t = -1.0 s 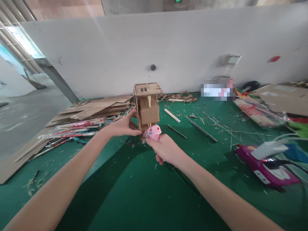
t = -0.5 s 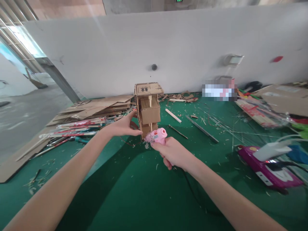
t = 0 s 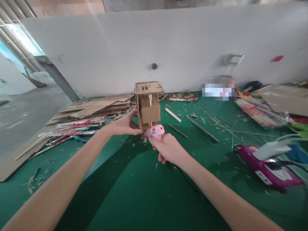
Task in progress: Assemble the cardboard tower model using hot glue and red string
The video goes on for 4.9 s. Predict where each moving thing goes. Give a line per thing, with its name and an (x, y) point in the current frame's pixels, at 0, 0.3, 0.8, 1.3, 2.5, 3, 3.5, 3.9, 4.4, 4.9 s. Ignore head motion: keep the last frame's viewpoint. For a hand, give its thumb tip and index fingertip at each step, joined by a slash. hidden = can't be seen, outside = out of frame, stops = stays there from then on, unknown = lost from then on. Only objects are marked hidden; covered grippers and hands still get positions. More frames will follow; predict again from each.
pink hot glue gun: (155, 133) (157, 134) (156, 134) (162, 132) (173, 121) (181, 115) (180, 116) (177, 119) (176, 119) (182, 116)
right hand: (151, 140)/(154, 148) (152, 142)/(158, 151) (152, 142)/(158, 151) (158, 141)/(165, 148) (168, 127)/(170, 135) (175, 120)/(175, 126) (173, 121)/(174, 127) (171, 123)/(174, 128) (171, 124)/(173, 127) (176, 121)/(179, 124)

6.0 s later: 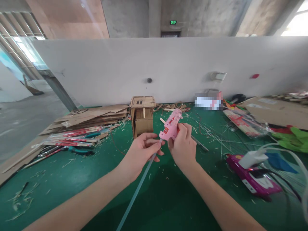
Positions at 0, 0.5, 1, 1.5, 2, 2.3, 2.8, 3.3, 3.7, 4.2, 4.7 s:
cardboard tower model: (142, 119) (142, 119) (142, 119) (142, 119) (142, 119) (143, 123) (143, 125) stops
pink hot glue gun: (171, 125) (171, 126) (169, 127) (167, 128) (169, 129) (166, 132) (161, 135) (159, 135) (162, 135) (163, 135) (165, 133)
long translucent glue stick: (139, 187) (142, 187) (142, 187) (153, 184) (242, 138) (236, 136) (230, 151) (227, 147) (229, 143) (228, 143) (226, 129)
left hand: (163, 143)/(158, 137) (165, 142)/(161, 150) (162, 141)/(162, 150) (165, 141)/(166, 153) (128, 122)/(116, 107) (137, 134)/(134, 118) (137, 134)/(137, 121) (138, 137)/(139, 123) (138, 138)/(139, 123) (137, 138)/(139, 122) (137, 137)/(137, 121)
right hand: (172, 137)/(175, 125) (174, 137)/(176, 125) (172, 138)/(173, 127) (168, 136)/(169, 130) (165, 133)/(167, 138) (162, 136)/(165, 143) (157, 140)/(160, 146) (154, 140)/(159, 147) (157, 140)/(162, 148) (160, 140)/(164, 148) (160, 138)/(163, 145)

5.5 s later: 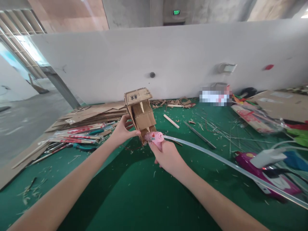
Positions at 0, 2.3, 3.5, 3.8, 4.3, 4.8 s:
cardboard tower model: (141, 116) (149, 115) (150, 120) (151, 120) (149, 119) (145, 121)
pink hot glue gun: (155, 138) (160, 141) (154, 140) (155, 143) (160, 140) (170, 137)
long translucent glue stick: (233, 166) (217, 180) (222, 182) (222, 183) (238, 164) (248, 125)
left hand: (141, 133)/(135, 117) (164, 154)/(156, 132) (147, 130)/(141, 111) (146, 130)/(141, 110) (144, 131)/(142, 112) (140, 130)/(140, 113)
right hand: (151, 143)/(152, 150) (155, 145)/(154, 150) (151, 145)/(150, 144) (154, 149)/(153, 152) (160, 148)/(165, 154) (171, 146)/(179, 154)

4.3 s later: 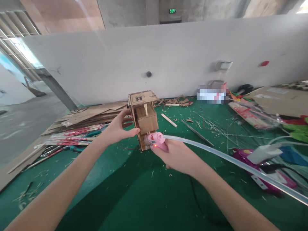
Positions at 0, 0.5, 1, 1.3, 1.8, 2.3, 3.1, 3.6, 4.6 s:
cardboard tower model: (144, 119) (141, 121) (138, 121) (139, 123) (138, 123) (139, 124) (136, 123) (136, 124) (139, 125)
pink hot glue gun: (156, 140) (166, 137) (157, 135) (155, 134) (158, 137) (166, 135) (159, 138) (161, 134) (154, 137)
long translucent glue stick: (233, 161) (242, 122) (233, 141) (229, 137) (228, 140) (231, 119) (227, 146) (225, 130) (219, 150)
left hand: (140, 131)/(137, 112) (135, 130)/(136, 113) (131, 131)/(135, 115) (132, 132)/(136, 114) (132, 132)/(136, 114) (130, 131)/(134, 114) (126, 129)/(131, 116) (127, 130)/(132, 116) (128, 132)/(134, 115)
right hand: (156, 148)/(161, 153) (167, 145)/(175, 153) (153, 143)/(156, 150) (149, 141)/(154, 149) (156, 144)/(160, 149) (164, 144)/(171, 150) (158, 145)/(159, 149) (161, 143)/(165, 147) (149, 144)/(156, 153)

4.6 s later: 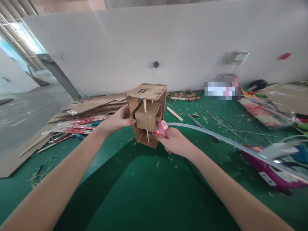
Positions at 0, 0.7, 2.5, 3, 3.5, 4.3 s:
long translucent glue stick: (233, 144) (228, 144) (242, 161) (241, 144) (236, 149) (232, 134)
left hand: (137, 122)/(142, 106) (138, 122)/(143, 105) (179, 140)/(185, 134) (177, 137)/(181, 130) (151, 93)/(157, 70) (160, 99)/(153, 87)
right hand: (156, 135)/(164, 144) (156, 136)/(163, 149) (182, 135)/(172, 133) (174, 134)/(165, 129) (157, 137)/(159, 140) (155, 137)/(158, 142)

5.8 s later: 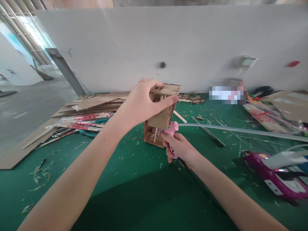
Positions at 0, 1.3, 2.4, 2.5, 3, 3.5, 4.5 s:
long translucent glue stick: (241, 130) (240, 136) (236, 145) (237, 148) (237, 156) (239, 148) (238, 152)

